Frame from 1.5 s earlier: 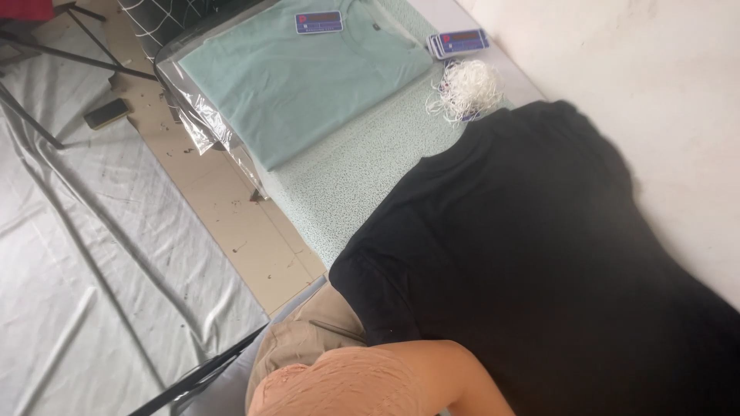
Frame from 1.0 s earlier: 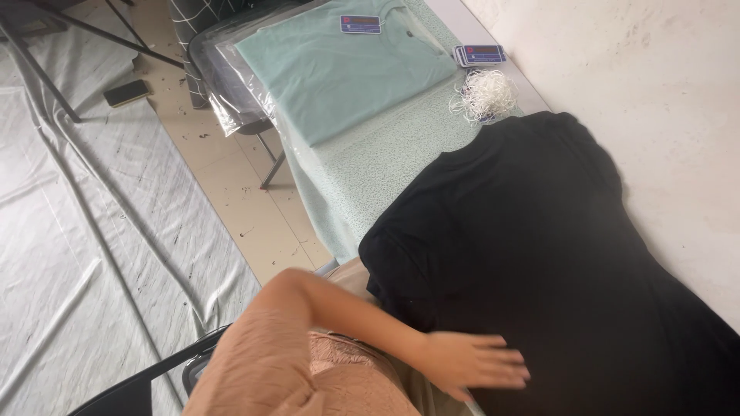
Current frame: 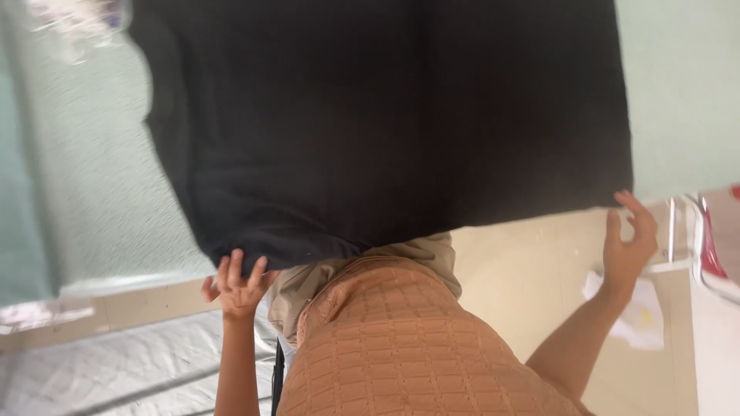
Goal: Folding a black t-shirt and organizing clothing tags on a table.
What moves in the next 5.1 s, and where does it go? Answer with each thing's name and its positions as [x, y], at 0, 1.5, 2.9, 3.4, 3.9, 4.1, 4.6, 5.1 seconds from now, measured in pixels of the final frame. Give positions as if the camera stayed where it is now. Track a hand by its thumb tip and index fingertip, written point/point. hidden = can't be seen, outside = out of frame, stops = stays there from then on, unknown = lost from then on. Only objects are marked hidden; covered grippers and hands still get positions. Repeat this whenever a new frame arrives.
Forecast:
black t-shirt: [387, 104] [405, 61] [396, 59] [367, 80] [368, 97] [372, 95] [369, 115] [375, 112]
left hand: [281, 271]/[261, 256] [80, 32]/[150, 70] [171, 126]/[158, 140] [120, 199]/[117, 193] [171, 160]/[169, 174] [156, 169]/[162, 188] [171, 194]/[166, 213] [266, 184]/[272, 178]

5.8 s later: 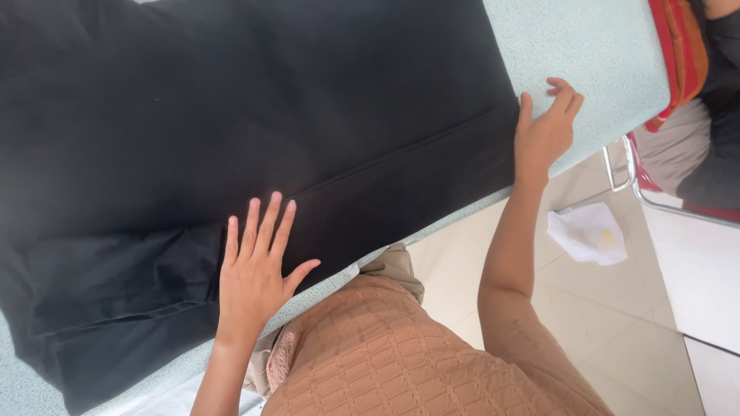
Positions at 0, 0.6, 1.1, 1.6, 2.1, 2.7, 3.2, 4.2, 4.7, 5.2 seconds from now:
black t-shirt: [249, 156] [249, 156] [249, 156] [249, 156] [278, 150] [282, 152] [276, 156] [266, 148] stops
left hand: [323, 263]/[294, 204] [344, 266]/[310, 203] [344, 267]/[312, 204] [381, 277]/[363, 211] [495, 193]/[500, 154] [490, 195]/[499, 159] [492, 203]/[509, 167] [491, 214]/[502, 171] [495, 212]/[505, 167] [494, 204]/[496, 159]
right hand: [523, 96]/[547, 83] [410, 180]/[412, 139] [391, 199]/[395, 150] [555, 159]/[557, 154] [534, 169]/[544, 160] [529, 164]/[547, 154] [548, 157]/[563, 154] [518, 131]/[537, 122] [522, 130]/[540, 120] [512, 106]/[520, 109]

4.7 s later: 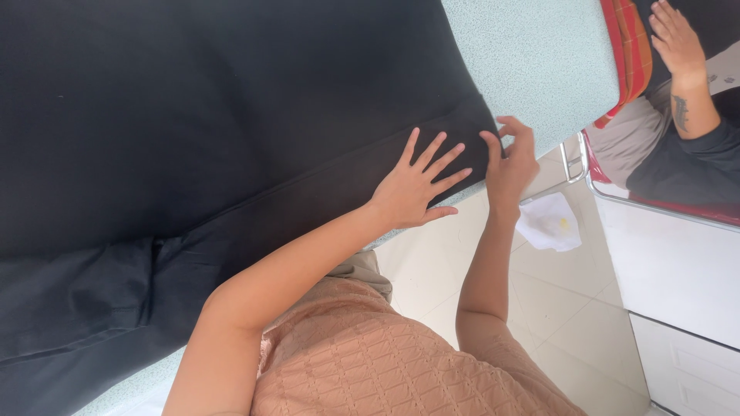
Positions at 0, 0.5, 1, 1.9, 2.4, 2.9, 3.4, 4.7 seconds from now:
black t-shirt: [214, 150] [211, 150] [211, 159] [211, 159] [212, 157] [183, 165] [162, 199] [188, 174]
left hand: [459, 215]/[468, 168] [458, 206]/[460, 159] [452, 196]/[452, 151] [33, 364]/outside outside outside outside [39, 376]/[11, 402]
right hand: [484, 130]/[502, 120] [474, 106]/[482, 108] [486, 111]/[507, 88] [203, 277]/[182, 272] [69, 177]/[54, 162] outside [87, 298]/[84, 283] [116, 234]/[116, 215]

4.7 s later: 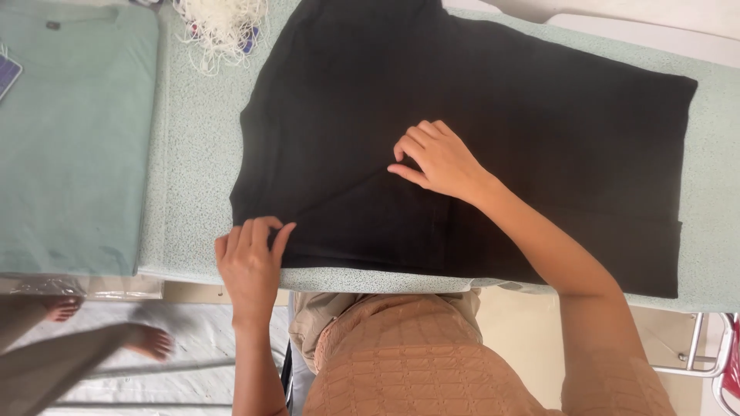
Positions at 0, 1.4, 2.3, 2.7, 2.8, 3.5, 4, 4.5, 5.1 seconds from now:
black t-shirt: [457, 156] [488, 178] [461, 181] [465, 184] [463, 182] [495, 175] [473, 215] [409, 201] [463, 213]
left hand: [294, 226]/[276, 231] [338, 180]/[310, 123] outside outside outside outside [262, 223]/[287, 221] [232, 106]/[235, 106] [274, 87]/[264, 89]
right hand: [393, 167]/[402, 157] [635, 191]/[669, 168] [653, 105]/[678, 113] [672, 107]/[697, 109] [667, 113]/[701, 108] [703, 121]/[709, 104] [718, 214]/[710, 199] [710, 180]/[699, 179] [677, 162]/[681, 181]

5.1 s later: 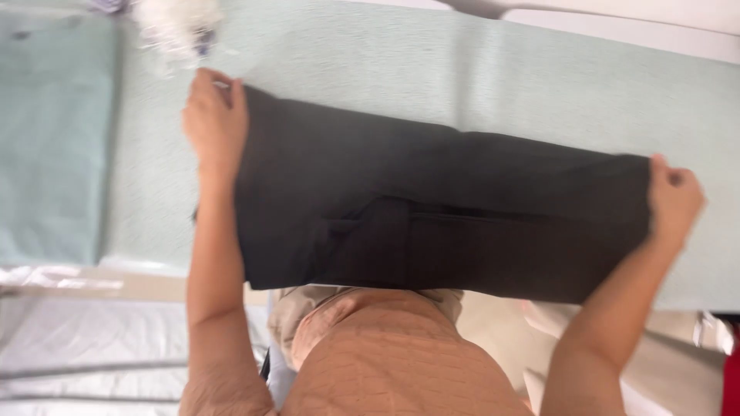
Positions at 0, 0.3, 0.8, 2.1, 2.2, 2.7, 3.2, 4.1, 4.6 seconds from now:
black t-shirt: [434, 208] [440, 205] [436, 195] [416, 185] stops
left hand: [237, 84]/[227, 86] [238, 79]/[226, 98] [214, 60]/[212, 55] [268, 101]/[249, 57] [252, 101]/[220, 61] [224, 146]/[220, 126] [174, 207]/[173, 192] [262, 180]/[248, 174] [260, 174]/[252, 175]
right hand: [657, 154]/[664, 174] [677, 157]/[687, 160] [664, 154]/[693, 143] [618, 154]/[647, 135] [661, 158]/[696, 157] [456, 132]/[467, 114] [474, 107]/[484, 100] [254, 309]/[258, 305] [256, 306]/[259, 305]

